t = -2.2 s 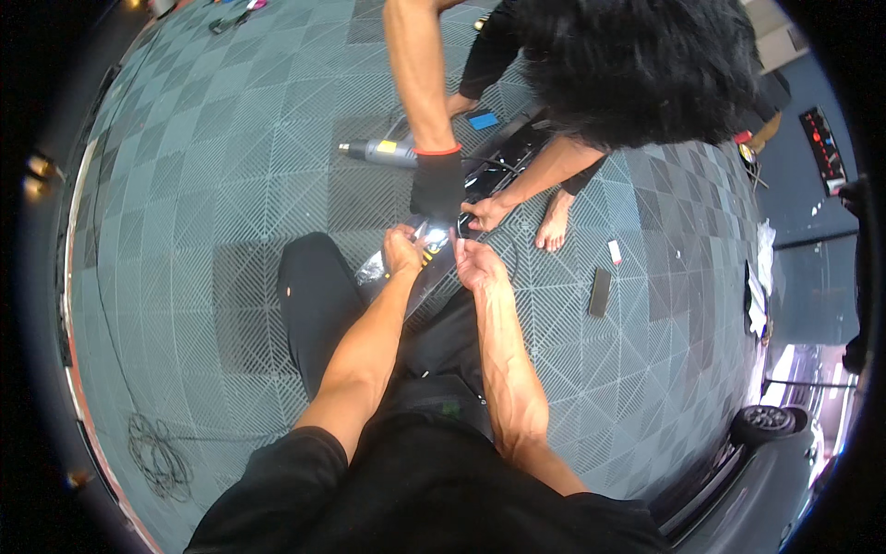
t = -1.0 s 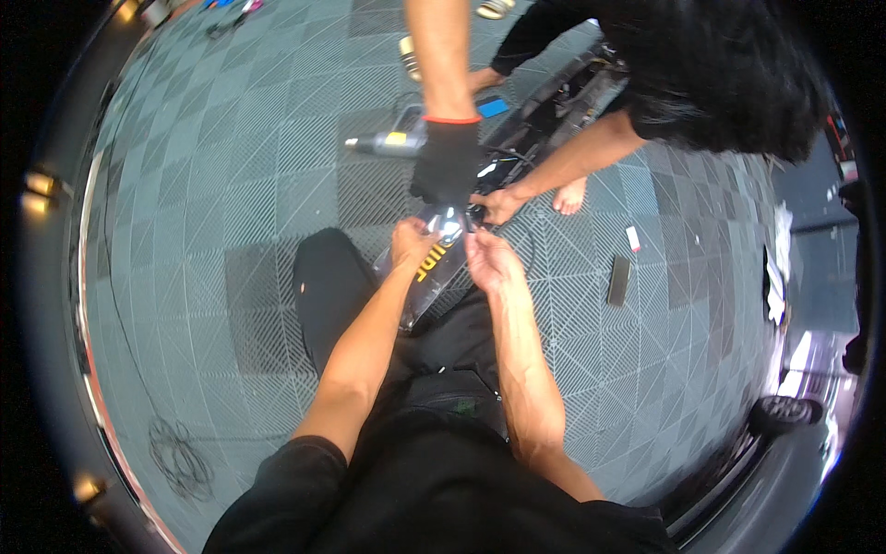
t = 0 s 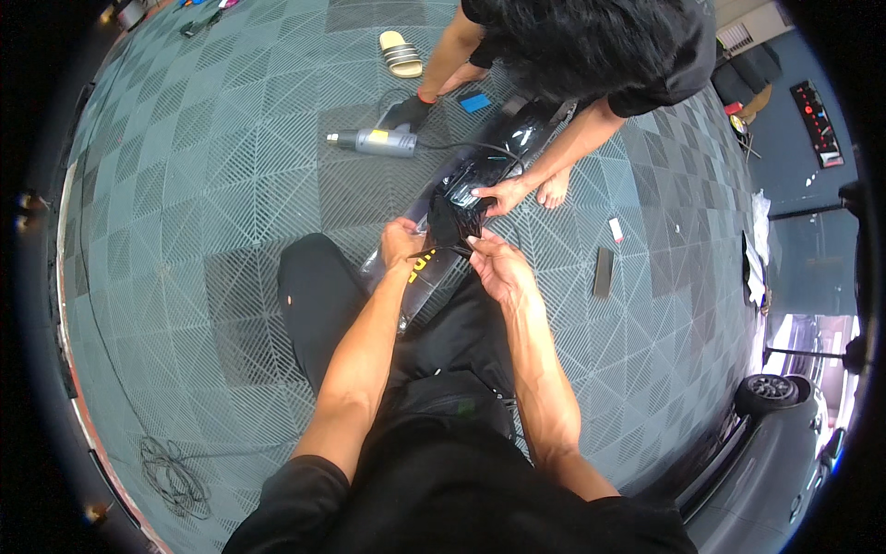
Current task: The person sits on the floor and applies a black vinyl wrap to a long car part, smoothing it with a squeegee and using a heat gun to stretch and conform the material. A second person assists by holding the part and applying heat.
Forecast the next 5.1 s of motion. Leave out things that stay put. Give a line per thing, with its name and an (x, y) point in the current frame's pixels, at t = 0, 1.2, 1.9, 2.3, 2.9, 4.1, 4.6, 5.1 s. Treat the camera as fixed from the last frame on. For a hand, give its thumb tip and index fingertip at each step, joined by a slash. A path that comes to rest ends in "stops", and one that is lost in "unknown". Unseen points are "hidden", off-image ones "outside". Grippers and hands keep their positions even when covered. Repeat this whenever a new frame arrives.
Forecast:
long car part covered in glossy black vinyl wrap: (485, 173) (479, 181) (461, 193) (461, 192) (464, 189) (464, 194) (462, 200) (463, 202)
left hand: (430, 232)/(412, 229) (410, 227)/(405, 231) (410, 227)/(405, 234) (414, 228)/(409, 237) (413, 235)/(409, 245) (401, 240)/(397, 247) (398, 244)/(394, 252) (393, 247)/(392, 250)
right hand: (474, 237)/(478, 227) (464, 240)/(459, 254) (461, 243)/(456, 257) (465, 246)/(465, 265) (467, 251)/(464, 266) (463, 254)/(460, 253) (455, 259)/(450, 266) (450, 262)/(447, 268)

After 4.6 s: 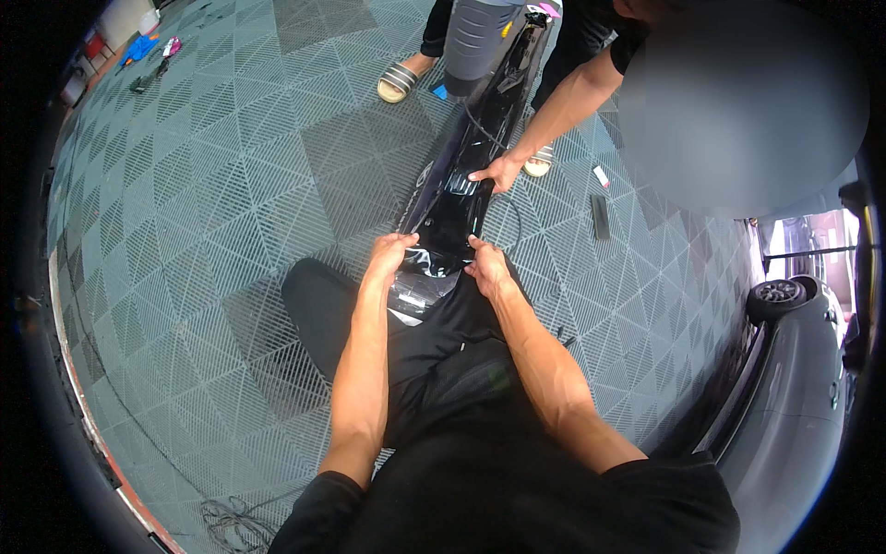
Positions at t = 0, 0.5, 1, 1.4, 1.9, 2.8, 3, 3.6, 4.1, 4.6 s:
left hand: (417, 234)/(415, 243) (413, 238)/(412, 242) (406, 246)/(406, 248) (406, 243)/(397, 244) (410, 250)/(406, 255) (404, 252)/(393, 251) (405, 253)/(391, 254) (405, 254)/(403, 256) stops
right hand: (471, 235)/(467, 243) (467, 238)/(464, 246) (463, 246)/(462, 249) (460, 241)/(464, 256) (456, 245)/(462, 260) (453, 251)/(457, 259) (460, 271)/(469, 281) (487, 147)/(482, 123) (469, 214)/(476, 217) (455, 241)/(464, 246)

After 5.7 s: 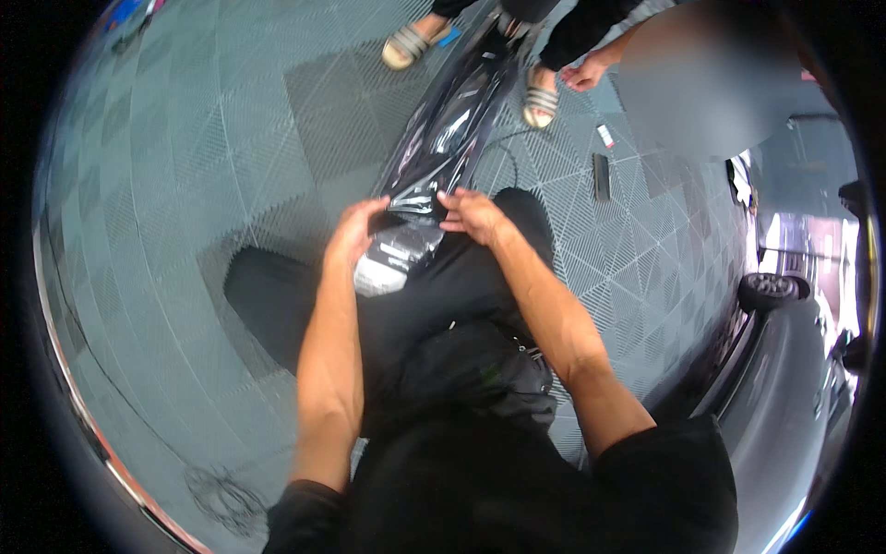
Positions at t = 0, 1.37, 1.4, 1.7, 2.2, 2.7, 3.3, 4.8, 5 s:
long car part covered in glossy black vinyl wrap: (453, 127) (447, 150) (448, 142) (451, 127) (441, 141) (438, 141) (468, 119) (457, 145) (464, 147)
white power strip: hidden (473, 336) (475, 332) (503, 276) (575, 239) stops
left hand: (385, 198)/(390, 201) (378, 194)/(379, 193) (379, 196)/(380, 194) (377, 197)/(379, 194) (380, 199)/(379, 195) (378, 203)/(380, 203) (393, 205)/(393, 206) (397, 218)/(392, 224) (403, 228)/(396, 233)
right hand: (438, 195)/(451, 192) (484, 329)/(471, 321) (487, 323)/(476, 315) (517, 270)/(509, 261) (581, 235)/(573, 227) (454, 187)/(449, 182) (460, 186)/(461, 198) (459, 207)/(453, 216) (466, 215)/(463, 224)

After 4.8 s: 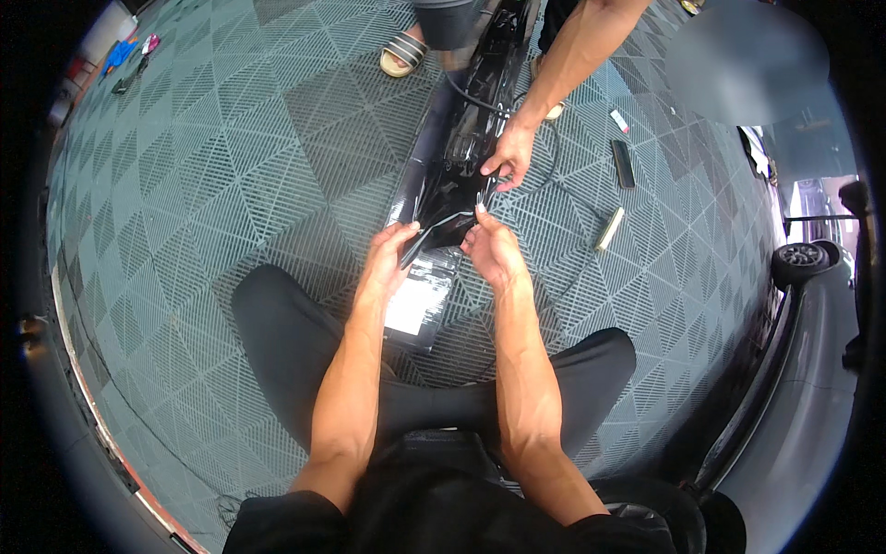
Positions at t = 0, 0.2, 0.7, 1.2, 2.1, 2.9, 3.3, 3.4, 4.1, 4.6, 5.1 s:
long car part covered in glossy black vinyl wrap: (468, 141) (475, 142) (473, 162) (470, 160) (474, 166) (472, 159) (479, 155) (480, 153) (492, 154) (485, 155) (480, 157)
left hand: (414, 226)/(409, 232) (421, 236)/(414, 242) (421, 244)/(414, 248) (420, 247)/(415, 249) (415, 246)/(415, 244) (409, 243)/(413, 242) (411, 243)/(418, 240) (411, 244)/(418, 240) (413, 240)/(414, 243) (401, 240)/(397, 246) (395, 250)/(384, 260)
right hand: (479, 207)/(475, 218) (487, 215)/(486, 225) (479, 225)/(485, 237) (483, 233)/(488, 241) (484, 233)/(494, 248) (484, 233)/(495, 250) (490, 234)/(492, 244) (491, 234)/(492, 244) (501, 234)/(497, 240) (498, 236)/(498, 241) (508, 247)/(494, 231)

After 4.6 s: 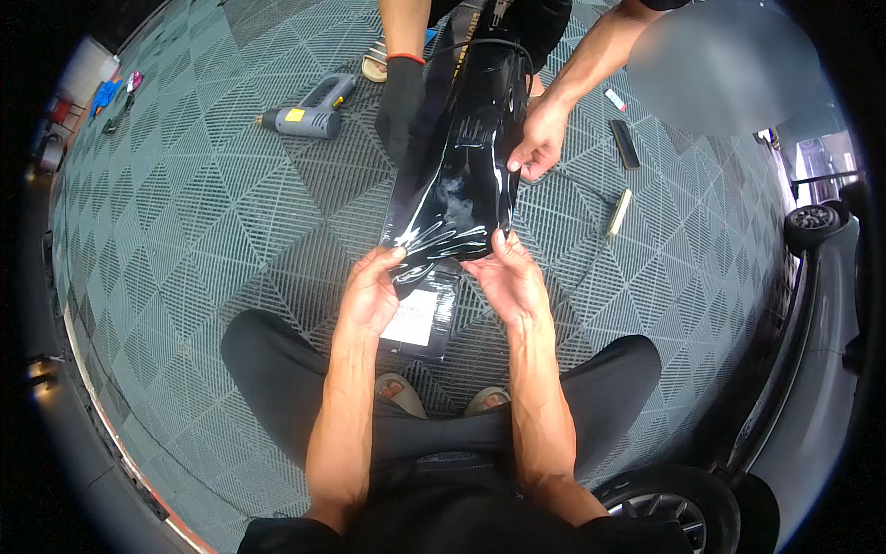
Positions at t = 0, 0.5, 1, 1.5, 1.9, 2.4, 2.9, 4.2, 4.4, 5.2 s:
long car part covered in glossy black vinyl wrap: (473, 150) (468, 152) (466, 158) (468, 160) (469, 149) (466, 146) (460, 139) (434, 111) (403, 115) (446, 141)
left hand: (396, 250)/(393, 256) (390, 261)/(379, 273) (392, 268)/(410, 250) (404, 261)/(418, 237) (412, 253)/(426, 233) (420, 249)/(424, 219) (418, 248)/(411, 225) (344, 236)/(362, 219) (328, 225)/(358, 214) (408, 193)/(394, 189)
right hand: (498, 234)/(498, 239) (509, 245)/(492, 230) (507, 247)/(501, 241) (497, 240)/(494, 235) (478, 233)/(466, 224) (471, 233)/(465, 215) (465, 230)/(453, 214) (442, 159)/(435, 151) (444, 155)/(442, 155) (435, 220)/(435, 199)

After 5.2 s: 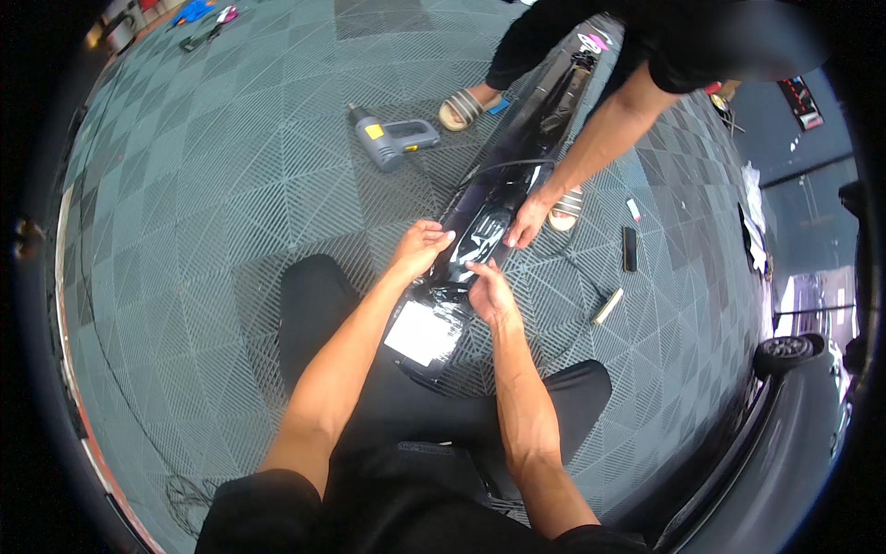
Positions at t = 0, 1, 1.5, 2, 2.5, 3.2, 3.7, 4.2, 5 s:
long car part covered in glossy black vinyl wrap: (498, 205) (505, 201) (500, 202) (499, 205) (505, 203) (504, 213) (506, 219) stops
left hand: (454, 235)/(440, 227) (455, 240)/(454, 243) (449, 241)/(448, 243) (451, 241)/(448, 242) (480, 250)/(478, 238) (487, 250)/(489, 240) stops
right hand: (469, 265)/(472, 248) (479, 275)/(480, 268) (478, 268)/(490, 258) (495, 248)/(500, 249) (503, 244)/(495, 244) (506, 246)/(508, 248) (509, 249)/(514, 258) stops

